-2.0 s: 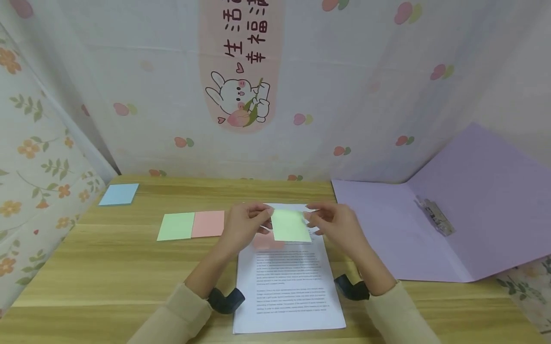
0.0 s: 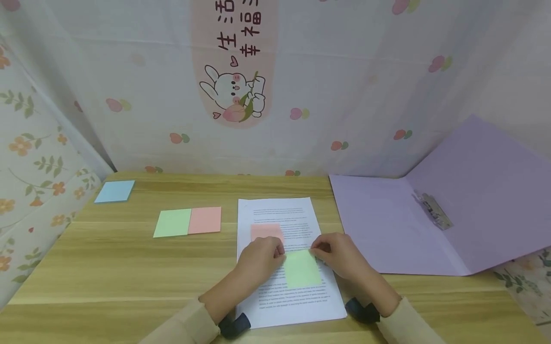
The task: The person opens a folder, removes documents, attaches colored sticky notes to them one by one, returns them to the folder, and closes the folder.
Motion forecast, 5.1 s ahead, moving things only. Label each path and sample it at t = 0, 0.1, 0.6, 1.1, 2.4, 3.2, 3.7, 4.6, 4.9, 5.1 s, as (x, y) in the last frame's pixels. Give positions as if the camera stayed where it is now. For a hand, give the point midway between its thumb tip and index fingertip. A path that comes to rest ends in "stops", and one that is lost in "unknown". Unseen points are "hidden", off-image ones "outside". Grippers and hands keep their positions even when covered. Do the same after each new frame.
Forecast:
green sticky note: (302, 269) (302, 269) (302, 269) (298, 272) (302, 268) (302, 269) (303, 266) (303, 265) (301, 252) hidden
left hand: (286, 260) (286, 259) (287, 264) (288, 266) (291, 275) (310, 309) (308, 310) (298, 306) (295, 273) (284, 248)
right hand: (313, 254) (313, 254) (313, 254) (304, 262) (316, 278) (330, 263) (334, 263) (344, 252) (345, 256) (325, 278)

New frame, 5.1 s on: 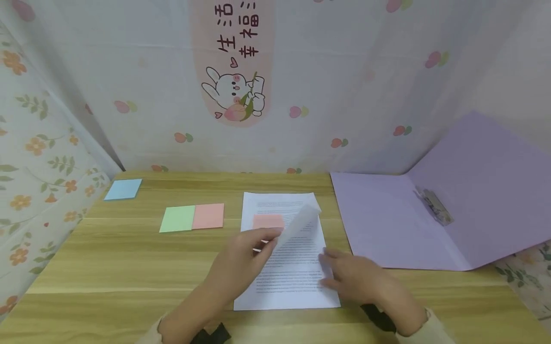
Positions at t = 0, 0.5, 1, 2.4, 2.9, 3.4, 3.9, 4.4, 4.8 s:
stapled white printed document: (286, 248) (290, 251) (305, 256) (290, 255) (288, 256) (287, 255) stops
green sticky note pad: (177, 219) (177, 219) (177, 219) (177, 219) (177, 219) (177, 219) (177, 219) (168, 221) (139, 241)
pink sticky note pad: (208, 216) (208, 216) (208, 216) (208, 216) (208, 216) (208, 216) (208, 216) (204, 226) (175, 239)
left hand: (282, 241) (238, 173) (209, 174) (263, 216) (254, 210) (245, 212) (213, 243) (210, 247) (179, 268)
right hand: (323, 272) (327, 297) (347, 309) (325, 302) (314, 287) (312, 293) (313, 293) (309, 288) (306, 286)

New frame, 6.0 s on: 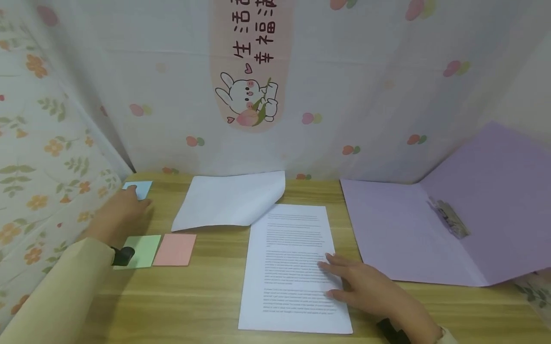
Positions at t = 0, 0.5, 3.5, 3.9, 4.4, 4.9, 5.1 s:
blue sticky note pad: (137, 189) (139, 188) hidden (198, 218) (260, 228) (276, 244) (275, 242)
right hand: (325, 280) (327, 281) (329, 278) (330, 278) (292, 248) (274, 247) (277, 248)

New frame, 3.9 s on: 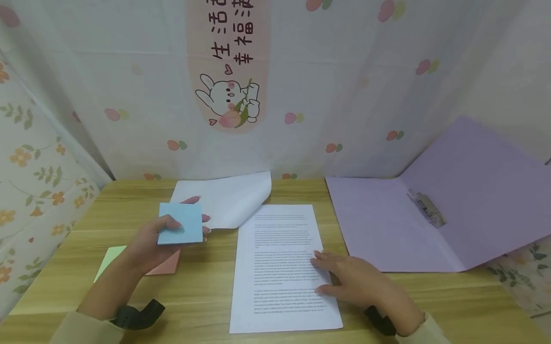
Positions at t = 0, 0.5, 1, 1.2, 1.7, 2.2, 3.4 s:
blue sticky note pad: (181, 223) (245, 229) (262, 245) (261, 243) (257, 245) (258, 252) (239, 255)
blue sticky note: hidden hidden hidden hidden (263, 232) (275, 230) (302, 211)
left hand: (195, 211) (248, 204) (267, 217) (267, 219) (261, 214) (270, 220) (253, 234)
right hand: (317, 275) (279, 248) (261, 248) (263, 248) (275, 244) (288, 232) (317, 212)

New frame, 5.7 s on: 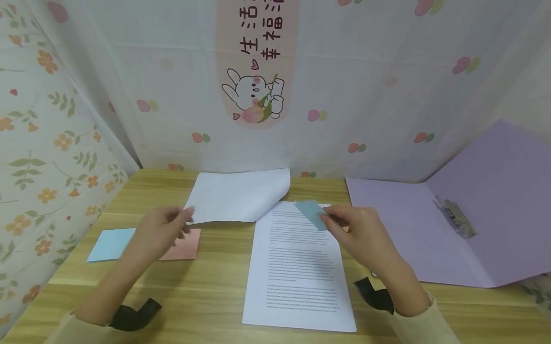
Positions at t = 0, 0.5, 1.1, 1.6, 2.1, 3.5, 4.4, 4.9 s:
blue sticky note: (313, 214) (290, 219) (286, 230) (292, 242) (287, 258) (285, 262) stops
left hand: (193, 218) (279, 217) (277, 221) (277, 228) (276, 244) (271, 258) (277, 258) (282, 267)
right hand: (325, 219) (309, 230) (300, 230) (306, 232) (304, 243) (301, 249) stops

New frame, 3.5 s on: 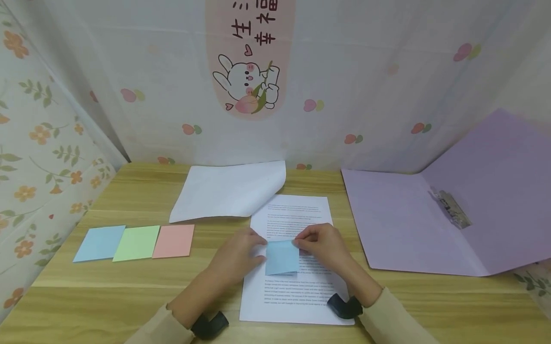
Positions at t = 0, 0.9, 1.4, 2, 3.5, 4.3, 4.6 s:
left hand: (267, 254) (274, 254) (279, 262) (269, 262) (268, 251) (212, 214) (198, 207)
right hand: (298, 244) (297, 247) (298, 246) (281, 263) (310, 270) stops

